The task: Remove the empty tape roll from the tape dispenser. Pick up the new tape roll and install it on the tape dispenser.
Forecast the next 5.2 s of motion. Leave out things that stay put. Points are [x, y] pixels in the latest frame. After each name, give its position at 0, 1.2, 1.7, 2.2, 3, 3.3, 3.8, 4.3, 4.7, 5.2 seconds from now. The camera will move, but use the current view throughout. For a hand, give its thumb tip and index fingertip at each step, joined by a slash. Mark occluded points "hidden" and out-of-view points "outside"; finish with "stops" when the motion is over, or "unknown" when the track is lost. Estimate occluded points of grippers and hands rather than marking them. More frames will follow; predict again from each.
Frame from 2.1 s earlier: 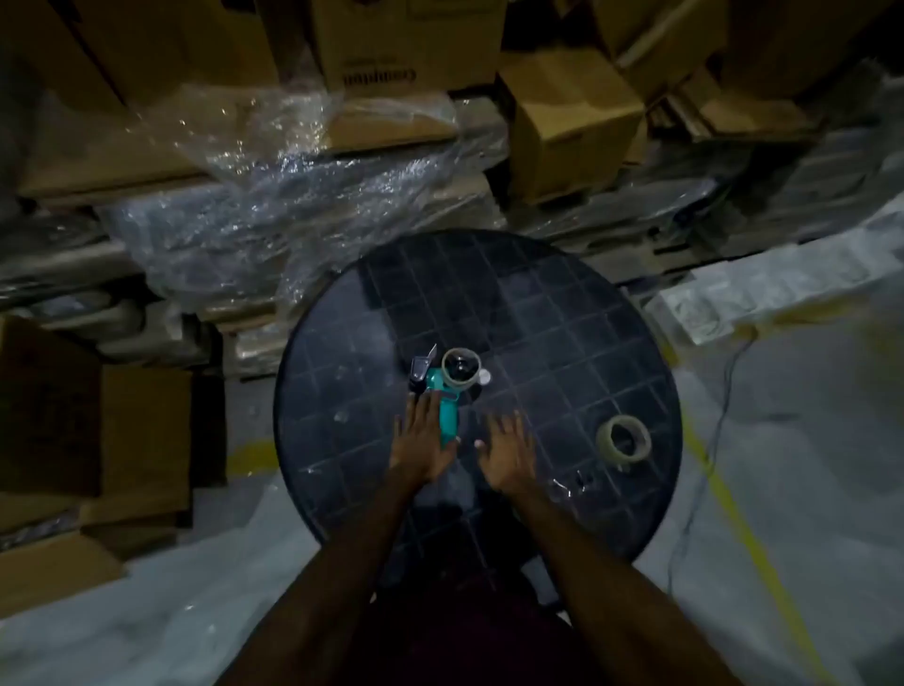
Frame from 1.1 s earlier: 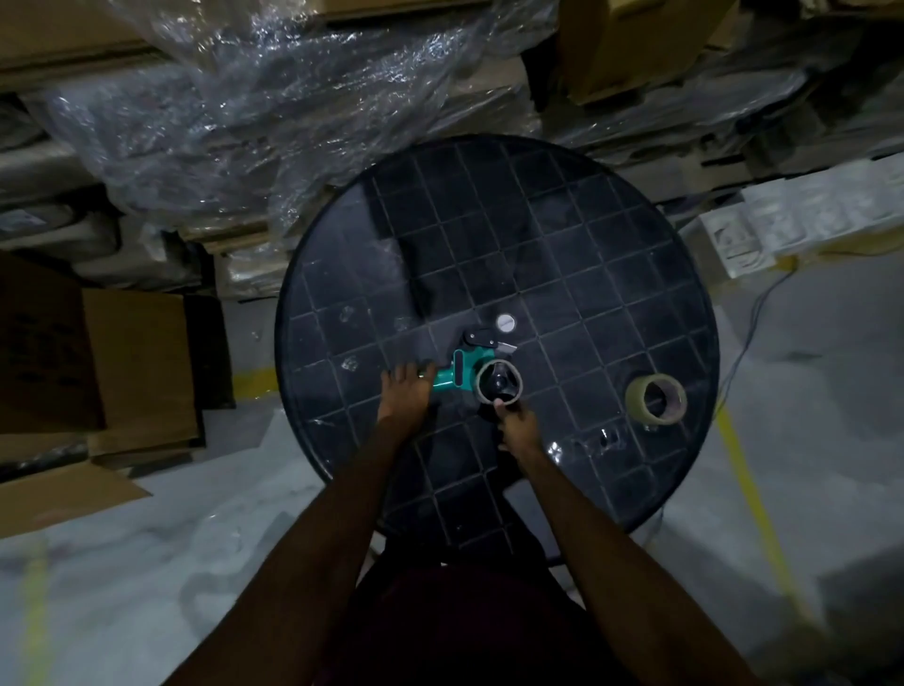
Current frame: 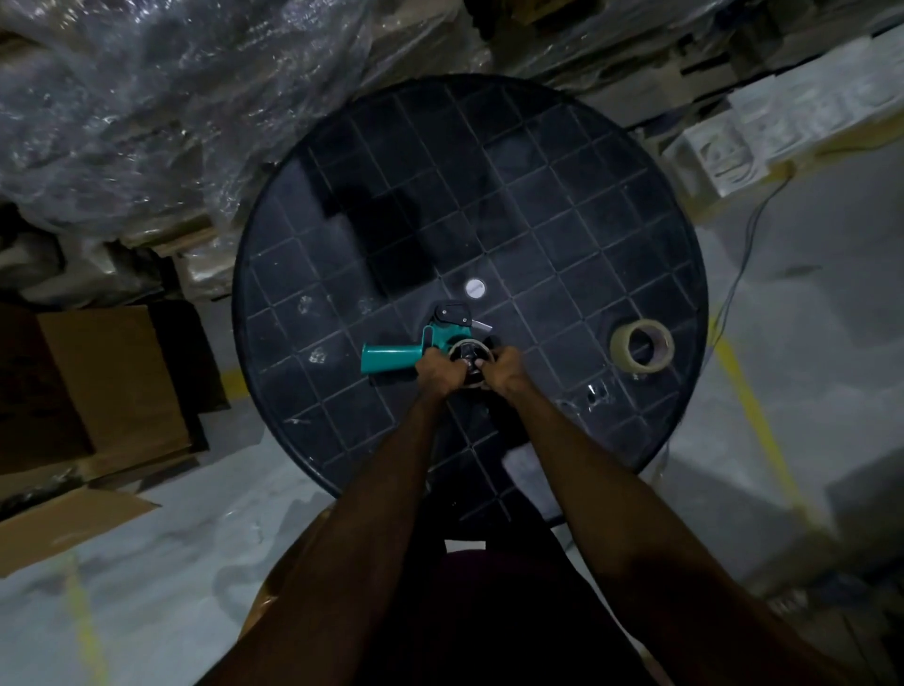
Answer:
teal tape dispenser: [442, 341] [442, 341] [442, 341] [442, 341] [437, 350] [437, 346] [459, 362] [462, 362] [441, 352] [441, 352]
empty cardboard tape core: [470, 362] [467, 367] [402, 387] [316, 408] [311, 386] stops
left hand: [467, 362]/[446, 363] [456, 369]/[446, 373] [392, 404]/[393, 407] [306, 430]/[313, 444] [360, 389]/[360, 364] [389, 389]/[389, 352] [459, 434]/[450, 404] [503, 419]/[489, 393] [551, 419]/[542, 407] [511, 422]/[501, 400]
right hand: [475, 367]/[479, 367] [476, 359]/[485, 360] [412, 390]/[419, 384] [330, 419]/[330, 403] [372, 391]/[376, 367] [411, 400]/[416, 371] [471, 412]/[474, 384] [532, 413]/[536, 395] [598, 412]/[596, 395] [603, 400]/[609, 379]

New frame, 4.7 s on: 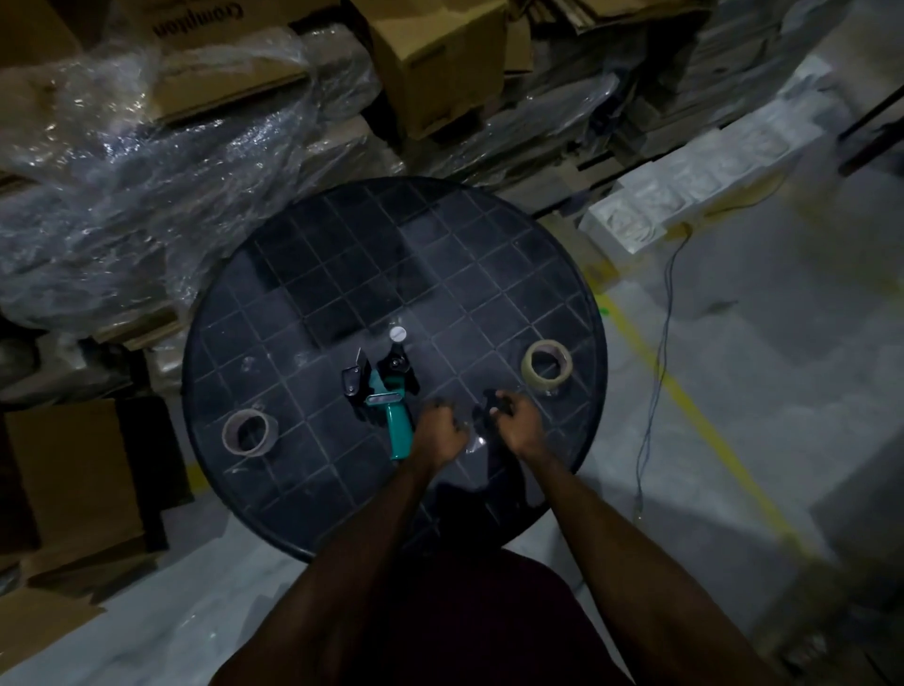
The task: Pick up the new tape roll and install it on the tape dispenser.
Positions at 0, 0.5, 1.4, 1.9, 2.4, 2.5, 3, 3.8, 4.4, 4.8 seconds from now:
teal tape dispenser: [384, 395] [384, 395] [384, 395] [384, 395] [384, 395] [384, 395] [354, 381] [370, 391] [363, 381] [363, 381]
full yellowish tape roll: [547, 365] [547, 365] [487, 380] [403, 392] [393, 401] [395, 402] [405, 400] [405, 420] [399, 389] [400, 389]
left hand: [460, 429]/[454, 422] [430, 440]/[422, 424] [428, 411]/[419, 417] [387, 403]/[393, 419] [363, 410]/[363, 421] [365, 410]/[366, 421] [354, 422]/[349, 418] [327, 429]/[328, 403] [367, 386]/[374, 380] [370, 386]/[376, 383]
right hand: [500, 415]/[499, 403] [506, 407]/[512, 390] [447, 412]/[470, 401] [395, 440]/[388, 423] [391, 402]/[392, 384] [393, 397]/[391, 381] [416, 399]/[418, 392] [412, 421]/[416, 415] [406, 380]/[407, 379] [412, 380]/[413, 377]

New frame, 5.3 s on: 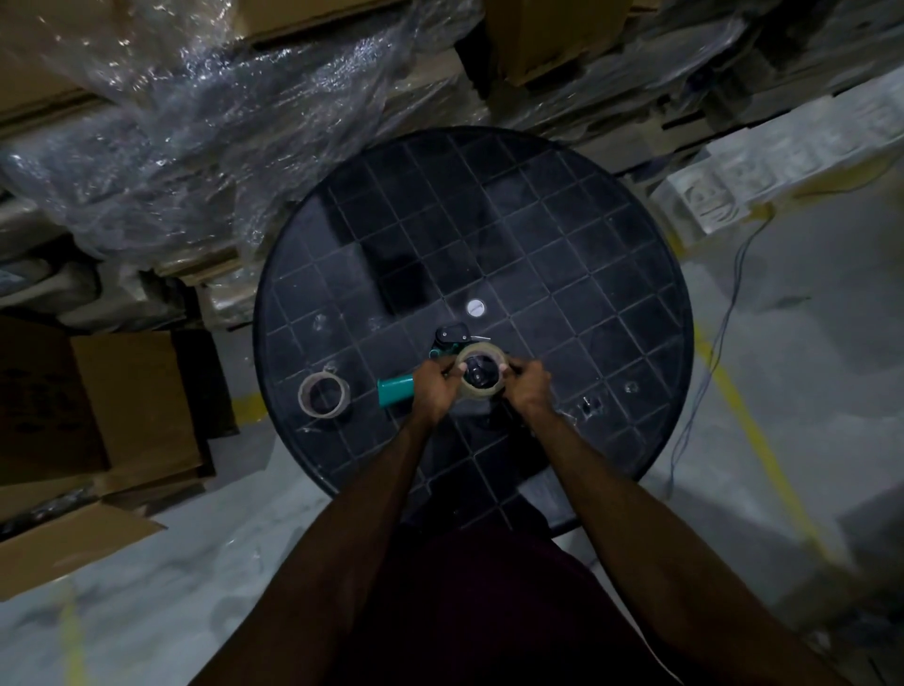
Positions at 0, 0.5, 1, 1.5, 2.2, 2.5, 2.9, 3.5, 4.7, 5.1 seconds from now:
left hand: [461, 364]/[461, 362] [463, 371]/[460, 368] [463, 375]/[460, 370] [461, 369]/[458, 368] [459, 365]/[457, 367] [463, 372]/[461, 373] [463, 391]/[458, 378] [465, 386]/[463, 380] [465, 386]/[454, 371] [459, 380]/[454, 368]
right hand: [504, 368]/[505, 364] [503, 376]/[504, 372] [499, 384]/[501, 382] [503, 376]/[506, 372] [496, 374]/[500, 371] [499, 376]/[501, 372] [491, 386]/[498, 377] stops

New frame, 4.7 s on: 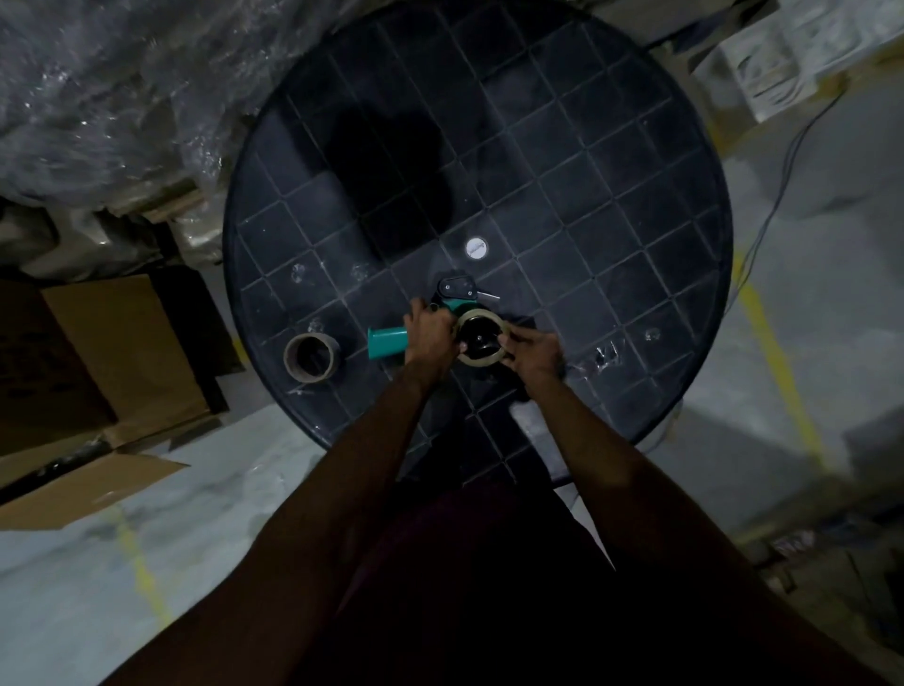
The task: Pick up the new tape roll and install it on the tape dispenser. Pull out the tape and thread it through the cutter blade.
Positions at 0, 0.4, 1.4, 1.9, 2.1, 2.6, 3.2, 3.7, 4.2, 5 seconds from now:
teal tape dispenser: [446, 314] [447, 312] [436, 336] [464, 352] [471, 351] [514, 353] [485, 374] [478, 384] [474, 396] [473, 397]
full yellowish tape roll: [480, 337] [480, 336] [477, 333] [505, 332] [510, 323] [544, 318] [496, 328] [492, 340] [481, 342] [480, 342]
left hand: [465, 346]/[452, 327] [459, 339]/[453, 325] [450, 380]/[438, 323] [488, 393]/[439, 333] [479, 357]/[486, 346] [482, 378]/[461, 333] [456, 337]/[429, 320] [442, 330]/[431, 309] [465, 347]/[438, 319] [459, 357]/[445, 349]
right hand: [497, 343]/[502, 330] [499, 341]/[505, 330] [493, 365]/[501, 329] [455, 357]/[489, 331] [457, 358]/[495, 318] [505, 368]/[541, 313] [485, 394]/[493, 326] [487, 398]/[490, 333] [482, 406]/[480, 338] [490, 407]/[471, 344]

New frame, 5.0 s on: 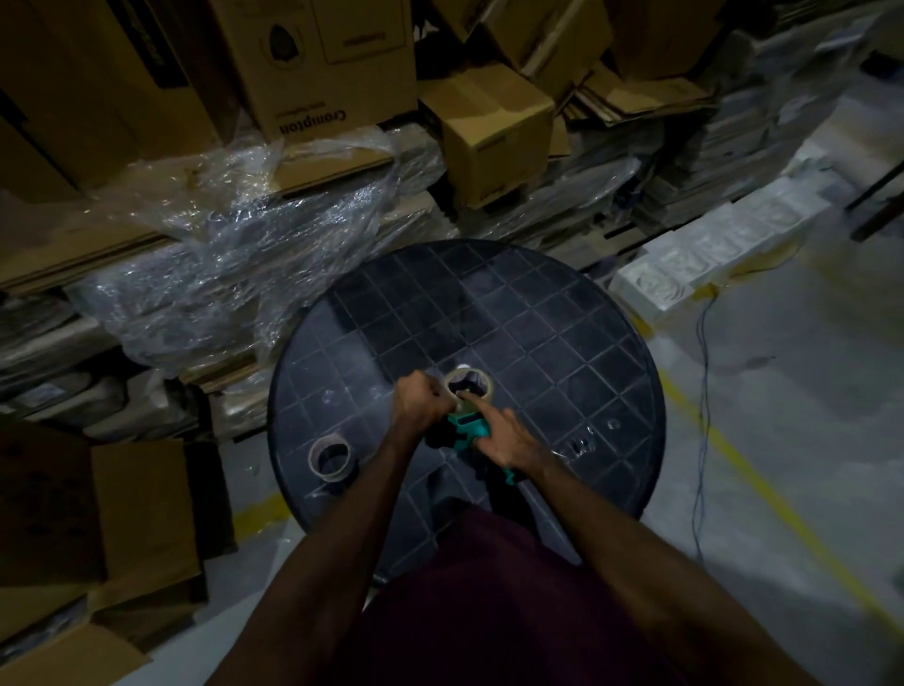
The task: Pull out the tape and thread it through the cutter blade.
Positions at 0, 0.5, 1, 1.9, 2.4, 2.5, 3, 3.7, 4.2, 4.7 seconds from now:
teal tape dispenser: [466, 427] [466, 431] [468, 426] [466, 427] [463, 441] [459, 440] [460, 446] [509, 429] [496, 417] [490, 415]
full yellowish tape roll: [468, 388] [465, 392] [468, 386] [466, 387] [463, 406] [458, 404] [454, 416] [516, 398] [501, 385] [491, 379]
left hand: [454, 407]/[444, 404] [459, 413]/[443, 399] [465, 396]/[449, 388] [449, 406]/[438, 407] [444, 425]/[431, 423] [440, 426]/[427, 425] [434, 433]/[424, 439] [420, 405]/[415, 408] [485, 402]/[466, 408] [478, 395]/[462, 409]
right hand: [481, 441]/[462, 392] [476, 444]/[463, 399] [476, 438]/[465, 386] [476, 441]/[491, 392] [471, 451]/[486, 409] [466, 450]/[481, 408] [456, 457]/[479, 438] [509, 427]/[533, 432] [500, 431]/[520, 422] [499, 415]/[510, 433]

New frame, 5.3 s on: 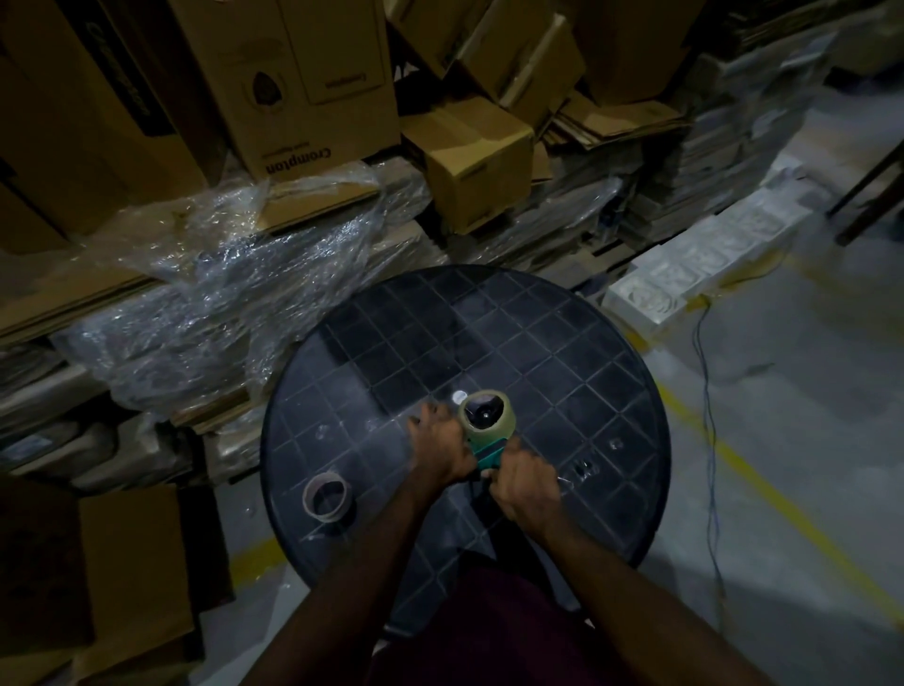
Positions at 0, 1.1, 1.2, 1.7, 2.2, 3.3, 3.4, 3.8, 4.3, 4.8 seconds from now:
teal tape dispenser: [487, 451] [488, 429] [493, 427] [500, 428] [482, 454] [465, 437] [465, 431] [448, 409] [430, 405] [469, 412]
full yellowish tape roll: [487, 416] [498, 400] [503, 400] [513, 404] [495, 433] hidden hidden hidden [402, 381] [447, 366]
left hand: [475, 447]/[458, 436] [464, 416]/[453, 437] [467, 415]/[452, 431] [461, 427]/[454, 434] [446, 423]/[438, 434] [455, 452]/[466, 489] [460, 462]/[469, 481] [469, 421]/[483, 438] [450, 425]/[458, 431] [467, 429]/[439, 401]
right hand: [493, 475]/[517, 461] [481, 435]/[506, 437] [485, 435]/[510, 437] [491, 434]/[510, 441] [478, 455]/[492, 457] [460, 450]/[470, 474] [466, 462]/[463, 465] [465, 442]/[455, 451] [478, 377]/[477, 413] [515, 420]/[506, 432]

